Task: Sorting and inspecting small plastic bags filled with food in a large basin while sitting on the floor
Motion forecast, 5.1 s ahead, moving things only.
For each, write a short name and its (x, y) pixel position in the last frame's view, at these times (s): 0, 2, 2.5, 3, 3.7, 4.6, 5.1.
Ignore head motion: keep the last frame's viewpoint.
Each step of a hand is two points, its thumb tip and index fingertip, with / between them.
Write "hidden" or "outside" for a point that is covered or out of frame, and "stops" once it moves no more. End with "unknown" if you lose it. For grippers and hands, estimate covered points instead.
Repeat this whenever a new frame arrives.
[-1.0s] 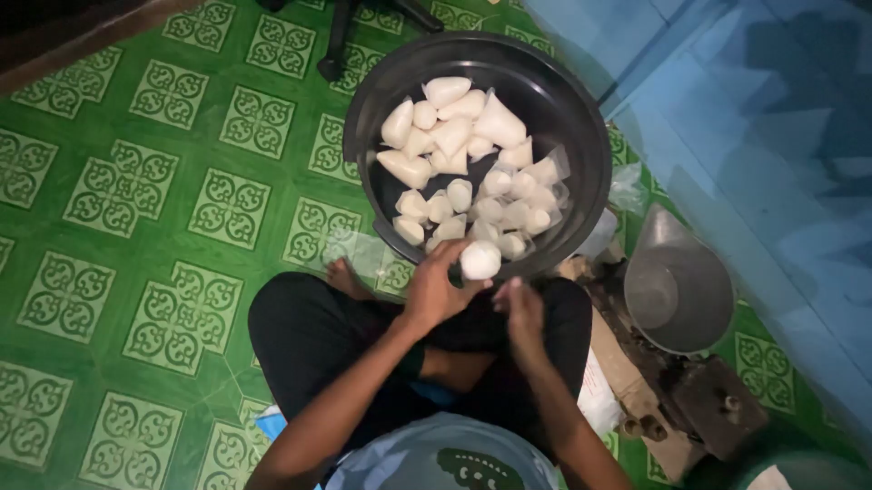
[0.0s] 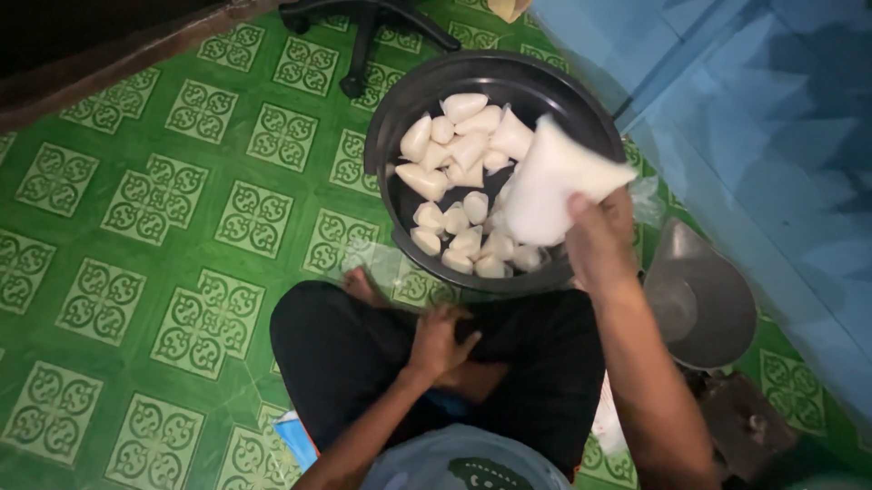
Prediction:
tied plastic bag of white food: (556, 184) (509, 142) (516, 138) stops
clear plastic bag of white food: (509, 196) (509, 196) (509, 196) (508, 197) (509, 165) (510, 295) (498, 288)
right hand: (575, 197)/(579, 165) (520, 130)/(532, 129) (551, 148)/(549, 144) (520, 201)/(521, 193) (526, 165)/(522, 167) (537, 296)/(547, 282) (553, 266)/(550, 248)

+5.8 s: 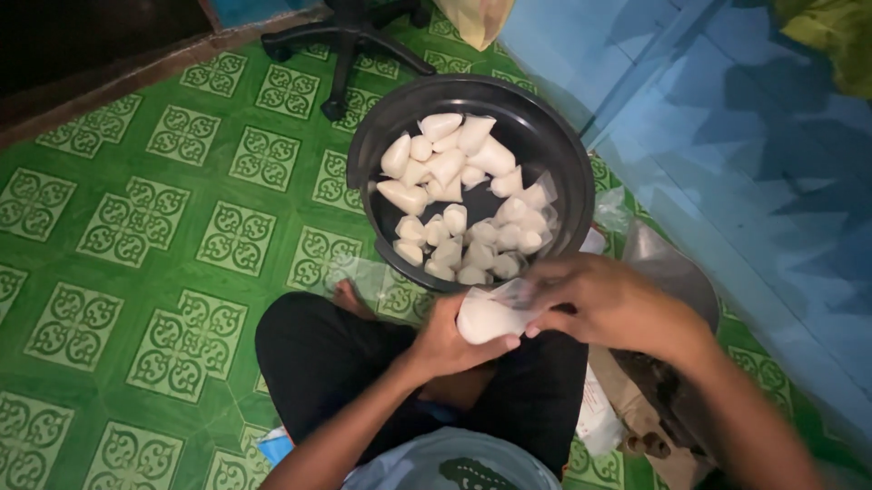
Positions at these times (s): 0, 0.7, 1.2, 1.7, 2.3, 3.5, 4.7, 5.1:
clear plastic bag of white food: (490, 314) (478, 314) (488, 340) (494, 308) (490, 271) (466, 293) (467, 310) (469, 302)
left hand: (512, 343)/(498, 312) (509, 329)/(479, 324) (511, 360)/(496, 340) (517, 327)/(501, 295) (515, 309)/(474, 245) (490, 315)/(483, 300) (483, 324)/(473, 314) (481, 311)/(475, 307)
right hand: (525, 330)/(527, 329) (476, 290)/(515, 301) (499, 332)/(531, 322) (530, 293)/(533, 271) (515, 290)/(478, 263) (465, 290)/(483, 241) (533, 223)/(505, 236) (525, 257)/(509, 246)

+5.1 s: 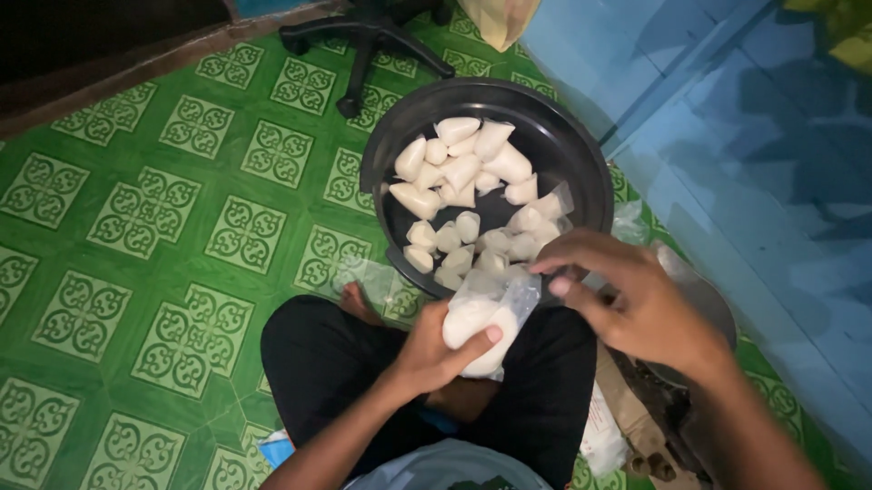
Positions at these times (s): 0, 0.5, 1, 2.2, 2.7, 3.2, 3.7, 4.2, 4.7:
clear plastic bag of white food: (484, 324) (487, 322) (488, 325) (486, 288) (488, 296) (487, 294) (485, 293) (487, 293) (480, 301)
left hand: (497, 335)/(489, 327) (500, 329)/(492, 321) (499, 328)/(493, 317) (485, 273)/(484, 263) (493, 291)/(486, 253) (468, 292)/(461, 276) (461, 282)/(459, 281) (475, 287)/(465, 281) (472, 283)/(464, 282)
right hand: (550, 288)/(531, 273) (561, 282)/(549, 282) (523, 312)/(523, 308) (503, 280)/(499, 270) (494, 276)/(490, 278) (495, 278)/(488, 283) (494, 287)/(496, 291) (499, 293)/(501, 285) (485, 294)/(491, 289)

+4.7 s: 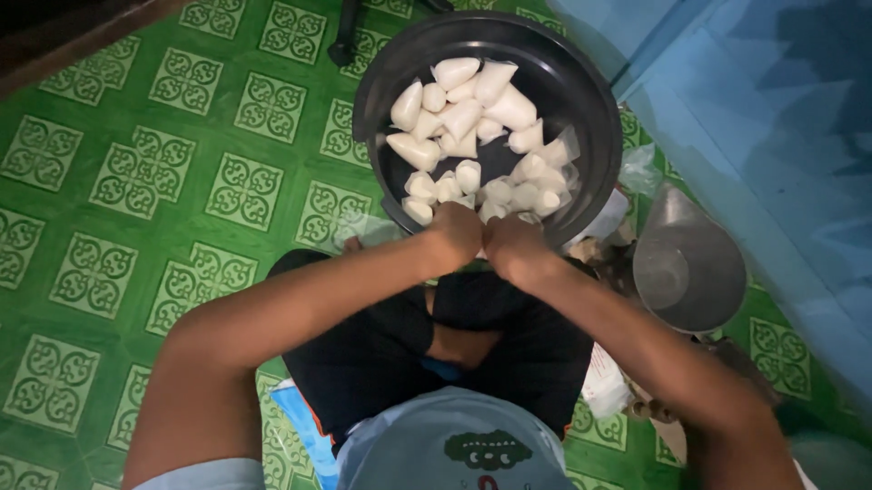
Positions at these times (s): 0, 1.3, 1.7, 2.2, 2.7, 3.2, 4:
clear plastic bag of white food: (482, 253) (480, 263) (480, 262) (484, 279) (490, 280) (480, 248) hidden
left hand: (474, 235)/(466, 235) (468, 252)/(466, 250) (478, 263)/(474, 259) (478, 266)/(461, 273) (468, 277)/(458, 281) (461, 260)/(456, 245) (474, 269)/(461, 241)
right hand: (487, 246)/(494, 241) (498, 258)/(507, 259) (492, 258)/(509, 255) (502, 269)/(518, 273) (512, 279)/(528, 282) (500, 249)/(510, 252) (495, 246)/(499, 249)

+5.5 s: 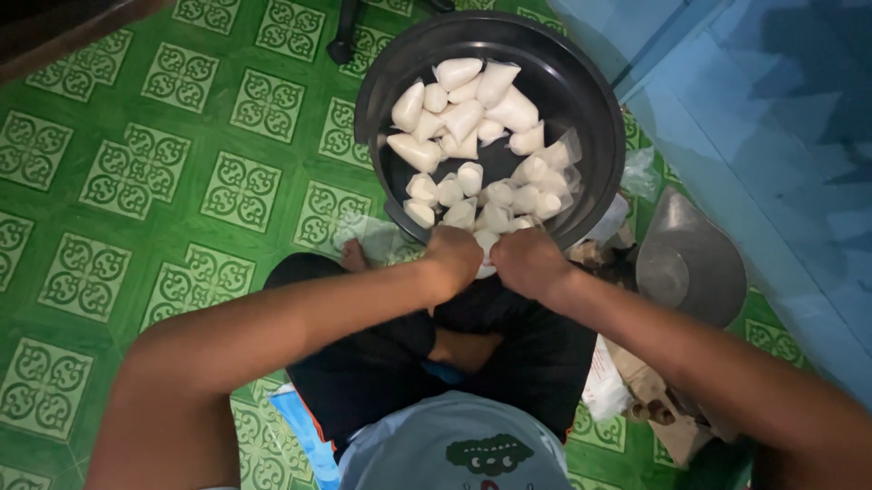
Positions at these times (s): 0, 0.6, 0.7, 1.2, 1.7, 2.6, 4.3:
clear plastic bag of white food: (485, 259) (487, 274) (482, 280) (479, 295) (480, 275) (481, 254) (542, 371)
left hand: (467, 253)/(460, 251) (461, 286)/(459, 301) (449, 270)/(451, 286) (481, 293)/(476, 302) (486, 282)/(483, 290) (480, 257)/(481, 266) (519, 344)/(513, 330)
right hand: (502, 253)/(508, 264) (491, 278)/(517, 293) (493, 282)/(516, 297) (488, 277)/(514, 297) (485, 272)/(498, 288) (491, 255)/(488, 267) (555, 288)/(549, 287)

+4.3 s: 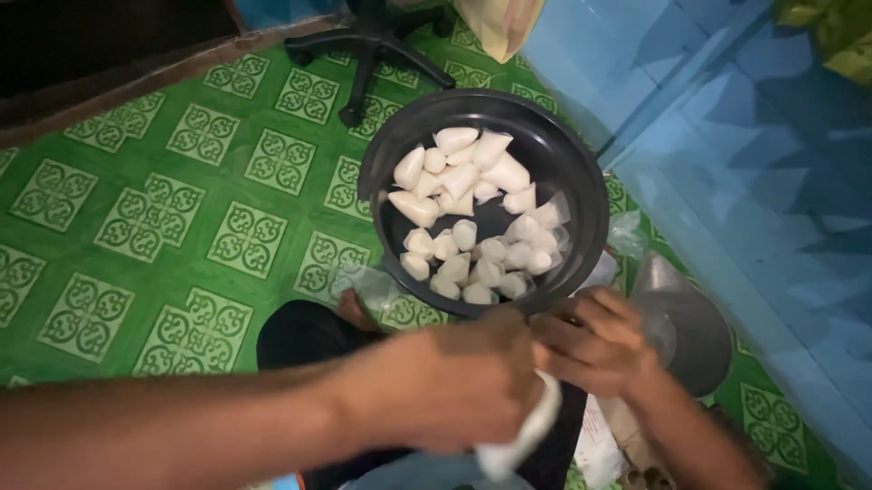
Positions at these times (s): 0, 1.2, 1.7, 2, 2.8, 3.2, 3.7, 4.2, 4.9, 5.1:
clear plastic bag of white food: (525, 425) (479, 265) (601, 287) (516, 389) (479, 296) (469, 298) stops
left hand: (504, 397)/(498, 383) (487, 250)/(468, 262) (563, 291)/(569, 277) (503, 328)/(493, 328) (471, 293)/(471, 306) (461, 286)/(467, 301) (470, 290)/(467, 293) (468, 293)/(458, 279) (474, 292)/(470, 283) (472, 293)/(468, 285)
right hand: (537, 344)/(531, 343) (494, 261)/(497, 273) (531, 275)/(525, 289) (546, 324)/(516, 305) (498, 291)/(501, 300) (488, 284)/(482, 281) (487, 285)/(476, 294) (479, 293)/(482, 282) (474, 293)/(472, 283) (472, 290)/(472, 282)

